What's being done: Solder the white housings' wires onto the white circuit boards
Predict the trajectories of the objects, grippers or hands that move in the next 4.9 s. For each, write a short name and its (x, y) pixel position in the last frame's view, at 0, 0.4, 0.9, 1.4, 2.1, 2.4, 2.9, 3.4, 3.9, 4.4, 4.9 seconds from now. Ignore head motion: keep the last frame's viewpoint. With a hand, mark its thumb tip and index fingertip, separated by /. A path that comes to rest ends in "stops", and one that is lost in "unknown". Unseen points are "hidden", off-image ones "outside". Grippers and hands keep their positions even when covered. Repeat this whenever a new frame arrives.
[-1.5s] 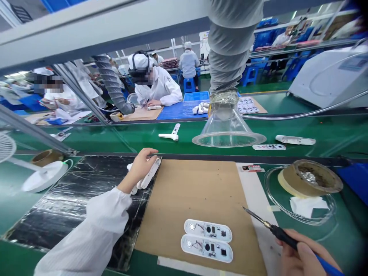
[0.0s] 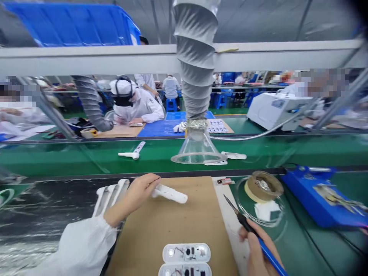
blue soldering iron: (258, 239) (245, 230) (246, 224) (248, 224) (278, 241) (292, 272) (281, 275) (279, 274) outside outside (276, 275)
white plastic housing: (170, 194) (210, 223) (212, 221) (217, 220) (214, 218) (214, 227) stops
white circuit board: (186, 252) (186, 252) (186, 252) (186, 252) (186, 252) (207, 254) stops
left hand: (160, 180)/(162, 186) (192, 204)/(198, 204) (201, 218)/(205, 221) (206, 220)/(211, 224) (203, 228)/(204, 237) (202, 246)/(207, 254) stops
right hand: (252, 233)/(248, 225) (233, 215)/(231, 205) (230, 215)/(231, 203) (232, 214)/(232, 203) (261, 228)/(258, 210) (277, 260)/(263, 250) (259, 261)/(249, 255) (255, 261)/(247, 257) (256, 267)/(247, 260) (253, 264)/(246, 258) (252, 262)/(244, 256)

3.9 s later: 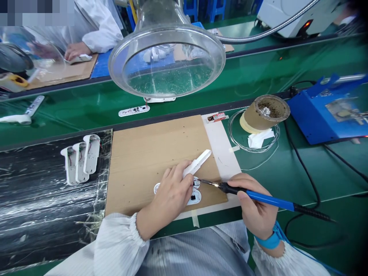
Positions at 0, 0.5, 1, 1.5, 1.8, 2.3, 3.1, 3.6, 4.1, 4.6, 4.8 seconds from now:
blue soldering iron: (260, 197) (257, 194) (256, 194) (256, 194) (267, 192) (267, 185) (257, 178) (246, 177) (237, 174) stops
white plastic housing: (196, 164) (196, 164) (195, 164) (195, 163) (195, 163) (184, 153) stops
white circuit board: (193, 183) (193, 183) (194, 183) (194, 183) (193, 183) (183, 173) stops
white circuit board: (192, 198) (192, 198) (192, 198) (192, 198) (192, 198) (181, 187) (177, 185) stops
left hand: (187, 180)/(191, 185) (187, 180)/(190, 185) (186, 180)/(190, 184) (187, 179)/(191, 184) (186, 179)/(190, 184) (177, 170)/(180, 174) stops
right hand: (237, 190)/(229, 187) (234, 187)/(227, 185) (234, 187)/(226, 185) (234, 187)/(226, 185) (244, 183)/(237, 182) (249, 178)/(239, 176) (242, 172)/(234, 170) (231, 172)/(223, 170) (222, 169)/(214, 168) stops

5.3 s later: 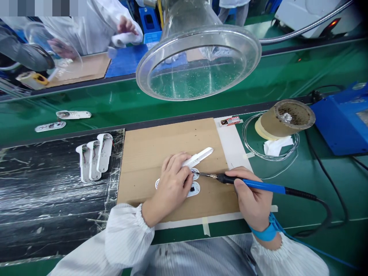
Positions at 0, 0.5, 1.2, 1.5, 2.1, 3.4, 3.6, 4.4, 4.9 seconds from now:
blue soldering iron: (252, 183) (257, 185) (255, 187) (259, 186) (263, 184) (257, 191) (260, 190) (263, 186) (259, 188)
right hand: (235, 177)/(226, 176) (239, 178)/(231, 176) (236, 180)/(228, 178) (239, 179)/(231, 177) (245, 177)/(237, 174) (238, 184)/(231, 182) (239, 183)/(232, 180) (246, 180)/(237, 178) (239, 181)/(232, 179)

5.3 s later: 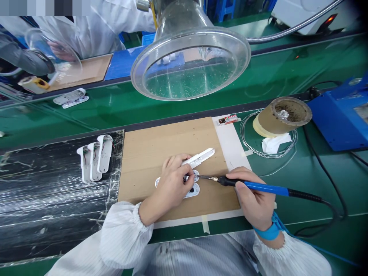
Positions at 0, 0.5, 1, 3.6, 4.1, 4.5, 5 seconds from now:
blue soldering iron: (254, 186) (253, 187) (264, 187) hidden hidden hidden (218, 157)
white plastic housing: (198, 159) (198, 160) (198, 159) (20, 110) stops
white circuit board: (193, 177) (192, 177) (193, 177) (42, 96) stops
white plastic housing: (104, 154) (104, 154) (104, 154) (97, 169) (157, 164) (160, 167) (169, 160)
left hand: (191, 172)/(192, 179) (191, 172)/(192, 179) (191, 172)/(191, 180) (109, 143)/(116, 146) (156, 156)/(158, 159) (162, 161)/(162, 162) (164, 158)/(168, 160)
right hand: (235, 180)/(227, 179) (233, 181)/(227, 181) (244, 179)/(236, 178) unknown

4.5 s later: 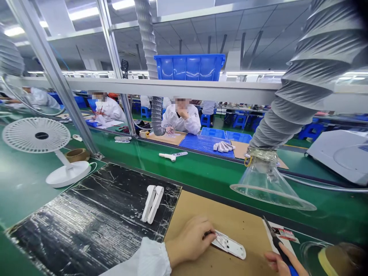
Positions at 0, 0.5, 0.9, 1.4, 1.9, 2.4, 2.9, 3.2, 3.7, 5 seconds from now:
white plastic housing: (226, 244) (244, 243) (259, 257) (263, 256) (263, 259) (262, 256) outside outside (257, 272) (257, 271)
left hand: (215, 236)/(214, 238) (225, 236)/(227, 240) (234, 250)/(239, 258) (238, 249)/(244, 254) (241, 253)/(242, 260) (242, 264)/(241, 275) outside outside outside outside

